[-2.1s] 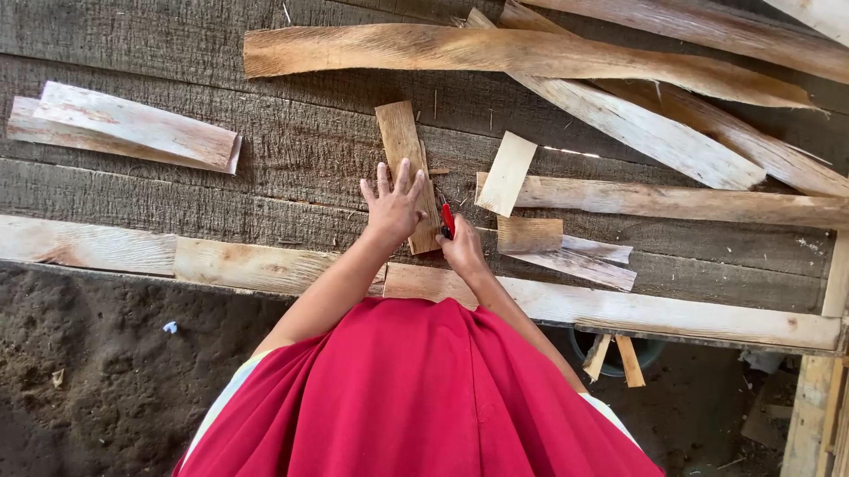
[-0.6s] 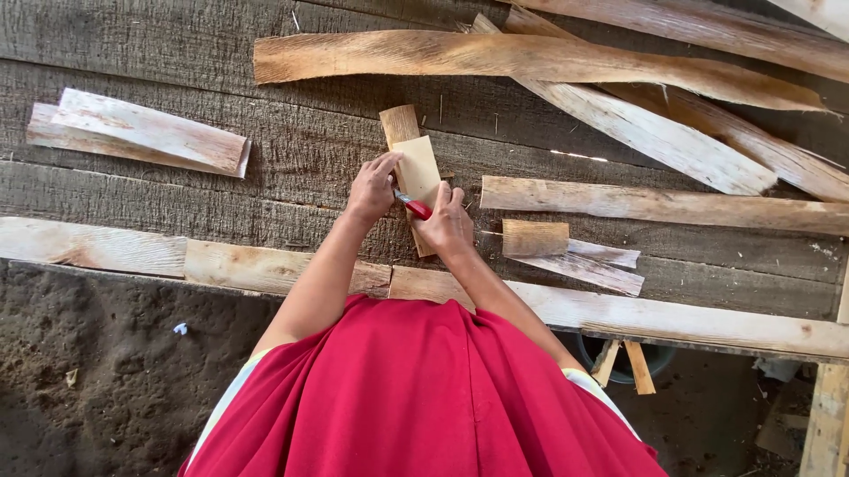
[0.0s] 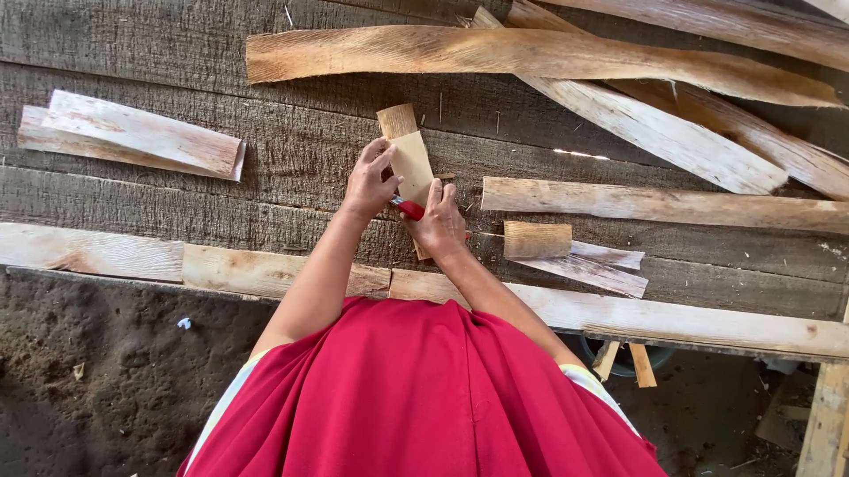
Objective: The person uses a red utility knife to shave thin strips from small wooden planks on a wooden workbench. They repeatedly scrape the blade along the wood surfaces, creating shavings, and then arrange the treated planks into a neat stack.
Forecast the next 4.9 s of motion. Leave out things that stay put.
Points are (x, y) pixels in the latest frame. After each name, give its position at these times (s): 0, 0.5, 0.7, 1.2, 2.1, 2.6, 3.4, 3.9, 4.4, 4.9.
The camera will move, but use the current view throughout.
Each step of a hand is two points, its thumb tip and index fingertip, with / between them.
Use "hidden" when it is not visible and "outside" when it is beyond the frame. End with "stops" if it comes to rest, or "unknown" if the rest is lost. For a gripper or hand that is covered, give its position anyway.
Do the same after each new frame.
red utility knife: (410, 208) (407, 206) (408, 206) (457, 204) (450, 204) (448, 203) (427, 158) (432, 177) (439, 200) (454, 201)
left hand: (402, 181)/(396, 147) (399, 177)/(392, 145) (401, 177)/(392, 144) (409, 182)/(406, 151) (414, 193)/(409, 155) (421, 198)/(412, 157) (422, 207)/(411, 156) stops
right hand: (408, 217)/(437, 180) (400, 214)/(435, 179) (400, 213)/(435, 179) (444, 214)/(449, 201) (433, 220)/(438, 203) (435, 215)/(440, 201) (422, 180)/(432, 164) (429, 205)/(437, 189) (437, 222)/(444, 206) (448, 219)/(460, 201)

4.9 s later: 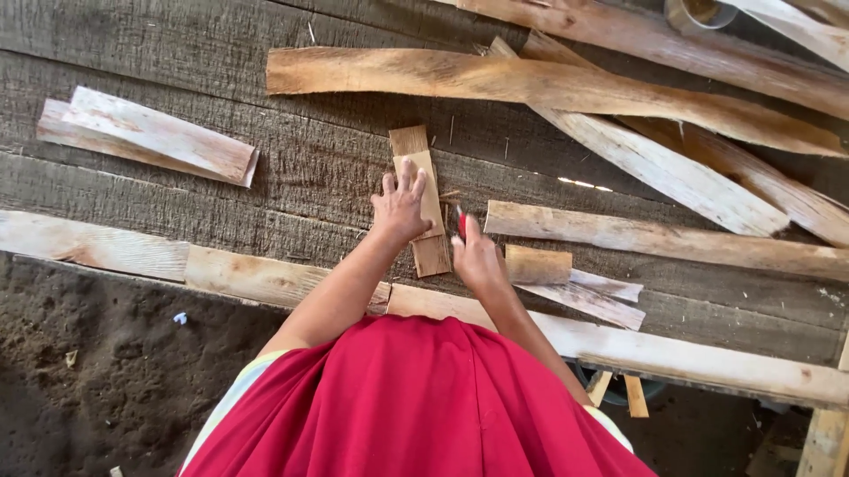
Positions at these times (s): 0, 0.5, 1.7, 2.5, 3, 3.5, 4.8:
red utility knife: (462, 224) (434, 174) (430, 205) (435, 226) (457, 210) (453, 254) (453, 254)
small pale rectangular wooden template: (422, 193) (419, 192) (420, 192) (420, 191) (422, 195) (437, 207) (509, 185)
short brown wooden strip: (421, 201) (421, 200) (420, 202) (419, 200) (420, 202) (419, 203) (438, 199)
left hand: (433, 224)/(420, 174) (429, 225)/(420, 173) (431, 225)/(419, 176) (431, 223)/(418, 172) (423, 216)/(414, 157) (408, 169)/(403, 158) (425, 185)/(430, 173)
right hand: (454, 240)/(466, 223) (429, 201)/(440, 192) (436, 224)/(446, 215) (443, 248)/(453, 235) (461, 230)/(470, 216) (455, 210)/(456, 190) (453, 194)/(458, 195)

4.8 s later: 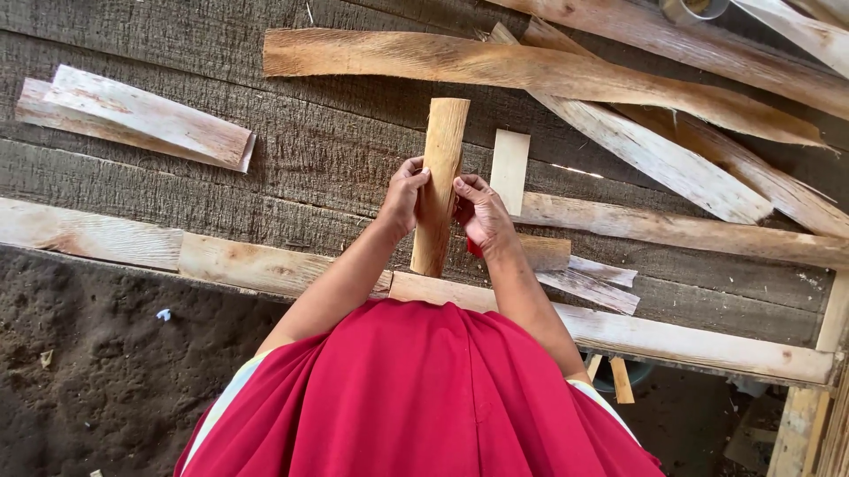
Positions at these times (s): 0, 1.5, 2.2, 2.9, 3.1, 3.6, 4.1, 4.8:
red utility knife: (474, 246) (474, 246) (474, 246) (474, 246) (479, 233) (491, 206) (524, 237) (639, 247)
small pale rectangular wooden template: (509, 171) (509, 171) (509, 171) (509, 171) (509, 171) (509, 171) (510, 177) (525, 177)
short brown wooden strip: (439, 186) (411, 194) (402, 191) (310, 143) (270, 161) stops
left hand: (426, 171)/(430, 159) (414, 187)/(391, 163) (400, 197)/(395, 176) (405, 191)/(411, 165) (413, 194)/(414, 166) (450, 219)/(462, 207) (484, 216)/(486, 197) (497, 215)/(497, 205)
right hand: (456, 179)/(461, 180) (456, 185)/(459, 178) (406, 260)/(433, 220) (409, 188)/(402, 177) (448, 193)/(455, 184) (489, 229)/(495, 214) (512, 256)/(521, 243) (540, 216)/(548, 221)

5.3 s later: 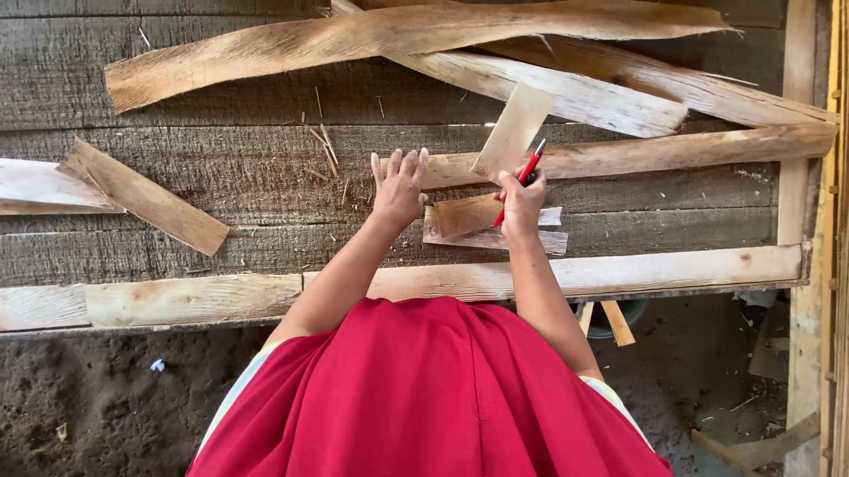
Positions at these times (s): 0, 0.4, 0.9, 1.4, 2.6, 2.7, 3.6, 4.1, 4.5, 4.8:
red utility knife: (523, 179) (470, 193) (377, 227) (472, 195) (390, 201) (380, 200) (392, 195) (380, 183) (372, 175) (368, 172)
small pale rectangular wooden template: (513, 134) (450, 159) (355, 210) (460, 155) (357, 176) stops
long straight tan wooden strip: (617, 156) (552, 156) (501, 161) stops
left hand: (424, 198)/(426, 154) (351, 198)/(351, 162) (311, 216)/(317, 166) (347, 197)/(346, 161) (372, 197)/(362, 164) (373, 196)/(363, 164) (370, 204)/(365, 166) stops
right hand: (500, 173)/(518, 171) (451, 199)/(465, 192) (379, 238)/(388, 224) (460, 196)/(476, 188) (386, 211)/(399, 202) (382, 216)/(393, 203) (391, 191)/(405, 187) (381, 192)/(396, 179) (373, 193)/(389, 175) (371, 194)/(388, 172)

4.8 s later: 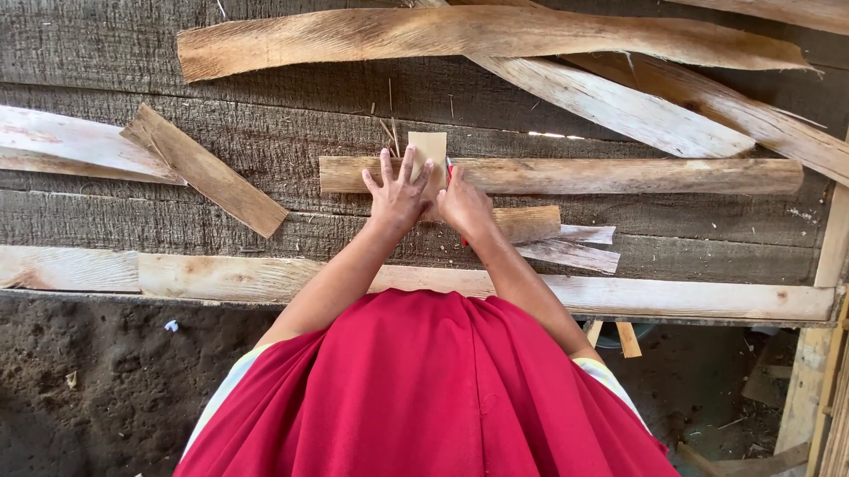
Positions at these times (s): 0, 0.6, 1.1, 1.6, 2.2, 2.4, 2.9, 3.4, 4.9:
red utility knife: (450, 179) (449, 207) (455, 179) (449, 192) (452, 181) (451, 178) (449, 188) (456, 202) (450, 174)
right hand: (437, 196)/(453, 174) (440, 226)/(453, 215) (442, 195)/(456, 186) (440, 209)/(453, 197) (437, 199)/(454, 188) (436, 196)/(451, 184) (433, 209)/(447, 197) (445, 214)/(459, 207) (438, 193)/(453, 180)

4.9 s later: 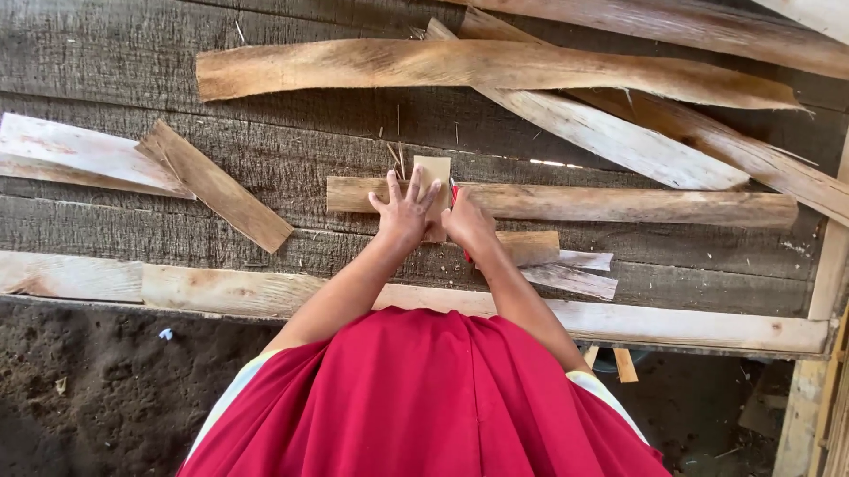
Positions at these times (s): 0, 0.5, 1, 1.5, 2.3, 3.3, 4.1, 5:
red utility knife: (455, 196) (453, 236) (454, 213) (497, 226) (513, 230) (521, 233) (471, 214) (423, 231)
small pale rectangular wooden template: (431, 199) (430, 198) (431, 197) (424, 216) (423, 219) (423, 223) (423, 223) (418, 212)
long straight tan wooden strip: (568, 203) (568, 203) (568, 203) (612, 208) (645, 199) (629, 180) (638, 193) (632, 193)
short tan wooden strip piece: hidden hidden hidden hidden hidden (388, 188) (382, 169) (242, 188)
left hand: (430, 226)/(434, 189) (433, 226)/(434, 187) (429, 213)/(434, 186) (432, 219)/(434, 185) (428, 222)/(441, 190) (424, 213)/(430, 175) (379, 188)/(381, 179) (393, 216)/(402, 197)
right hand: (443, 215)/(458, 201) (444, 250)/(457, 243) (434, 226)/(448, 215) (481, 209)/(503, 212) (507, 207)/(519, 210) (515, 207)/(527, 215) (449, 215)/(468, 186) (405, 248)/(443, 206)

